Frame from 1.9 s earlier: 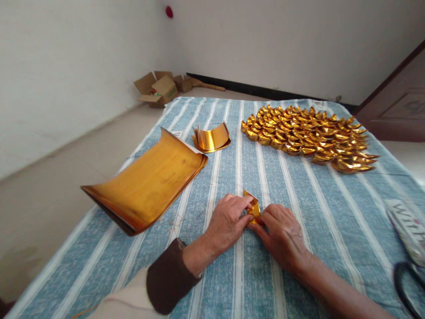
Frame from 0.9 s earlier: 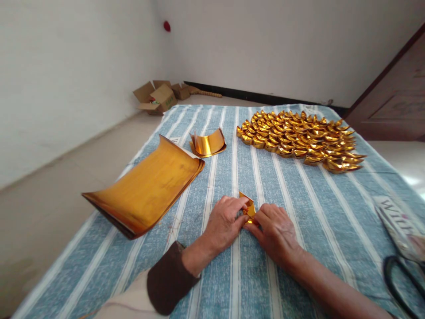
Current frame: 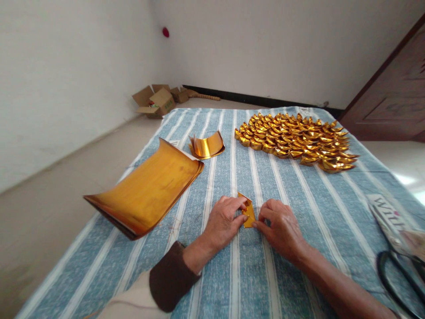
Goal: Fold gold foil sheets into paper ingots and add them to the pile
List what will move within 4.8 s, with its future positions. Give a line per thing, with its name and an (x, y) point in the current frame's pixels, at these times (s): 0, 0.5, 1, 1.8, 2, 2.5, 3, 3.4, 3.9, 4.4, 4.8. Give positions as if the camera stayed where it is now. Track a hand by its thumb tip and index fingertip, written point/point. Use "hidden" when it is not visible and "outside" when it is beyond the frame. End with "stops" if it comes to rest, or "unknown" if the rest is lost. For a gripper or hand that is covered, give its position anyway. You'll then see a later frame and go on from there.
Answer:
left hand: (249, 216)/(249, 204) (248, 216)/(249, 203) (248, 215)/(242, 196) (246, 216)/(243, 204) (245, 217)/(243, 203) (240, 208)/(243, 207) (238, 215)/(244, 215) (241, 215)/(242, 217) (242, 219)/(241, 218) (242, 218)/(242, 218) (243, 219)/(243, 216)
right hand: (255, 221)/(260, 225) (259, 214)/(265, 220) (253, 210)/(255, 207) (249, 205)/(246, 201) (251, 206)/(249, 205) (253, 211)/(248, 213) (249, 225)/(244, 230) (248, 226)/(243, 225) (245, 221)/(244, 223) (243, 217)/(244, 221) (242, 214)/(245, 220)

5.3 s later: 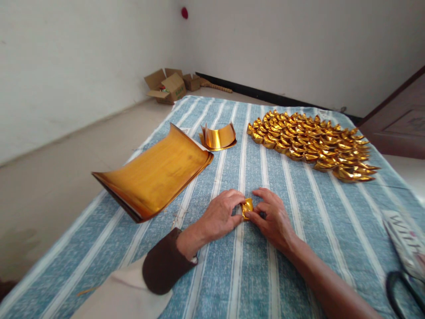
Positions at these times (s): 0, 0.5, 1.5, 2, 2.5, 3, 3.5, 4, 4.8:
right hand: (247, 211)/(254, 218) (246, 212)/(253, 218) (247, 212)/(253, 218) (251, 222)/(248, 220) (252, 226)/(241, 222) (248, 223)/(241, 225) (248, 222)/(242, 222) (247, 221)/(247, 224) (249, 218)/(252, 224)

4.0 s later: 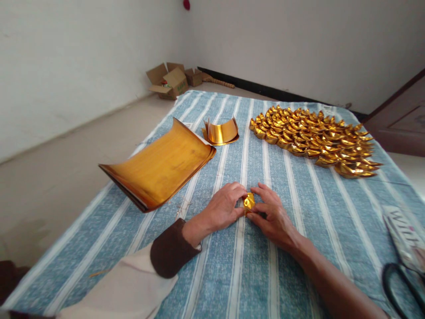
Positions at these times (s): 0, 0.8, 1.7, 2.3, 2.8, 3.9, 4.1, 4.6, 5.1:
right hand: (248, 213)/(247, 216) (250, 210)/(253, 217) (249, 207)/(253, 214) (248, 205)/(253, 213) (249, 205)/(253, 213) (246, 206)/(250, 210) (246, 207)/(250, 210) (253, 209)/(252, 210) (258, 210)/(252, 211)

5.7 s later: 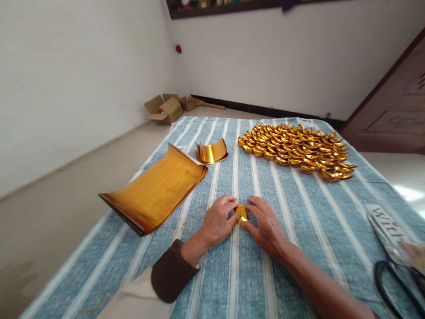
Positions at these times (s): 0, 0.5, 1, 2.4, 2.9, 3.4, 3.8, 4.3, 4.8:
right hand: (244, 220)/(242, 210) (243, 219)/(244, 213) (244, 218)/(242, 213) (248, 212)/(253, 221) (248, 214)/(252, 221) (244, 218)/(246, 226) (244, 219)/(242, 220) (245, 217)/(244, 211) (248, 218)/(244, 222)

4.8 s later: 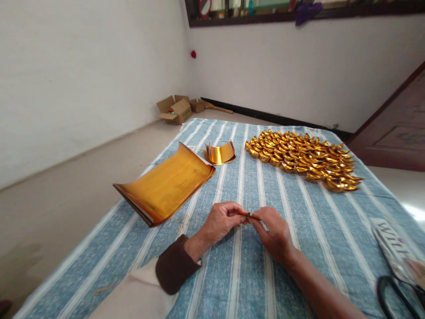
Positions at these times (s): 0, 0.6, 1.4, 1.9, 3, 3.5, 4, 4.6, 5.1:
left hand: (249, 220)/(248, 217) (246, 217)/(247, 215) (249, 217)/(245, 207) (251, 219)/(247, 208) (251, 210)/(250, 214) (250, 210)/(251, 215) (251, 211)/(251, 217) (249, 209)/(248, 214) (252, 217)/(251, 217)
right hand: (253, 219)/(248, 222) (256, 223)/(247, 224) (252, 216)/(249, 213) (250, 216)/(248, 218) (248, 219)/(245, 225) (250, 215)/(251, 223) (249, 215)/(251, 223) (251, 218)/(243, 217) (253, 217)/(245, 219)

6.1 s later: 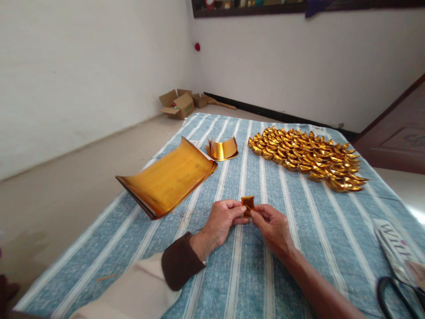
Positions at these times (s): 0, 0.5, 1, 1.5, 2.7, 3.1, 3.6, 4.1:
left hand: (249, 209)/(247, 209) (249, 208)/(245, 205) (250, 207)/(248, 208) (252, 211)/(251, 212) (253, 217)/(252, 216) (250, 215)/(252, 214) (247, 211)/(249, 213) (249, 213)/(254, 215)
right hand: (250, 212)/(251, 212) (250, 210)/(251, 213) (250, 209)/(251, 213) (252, 208)/(254, 213) (257, 205)/(252, 203) (256, 205)/(253, 203) (255, 208)/(253, 201) (253, 212)/(250, 204)

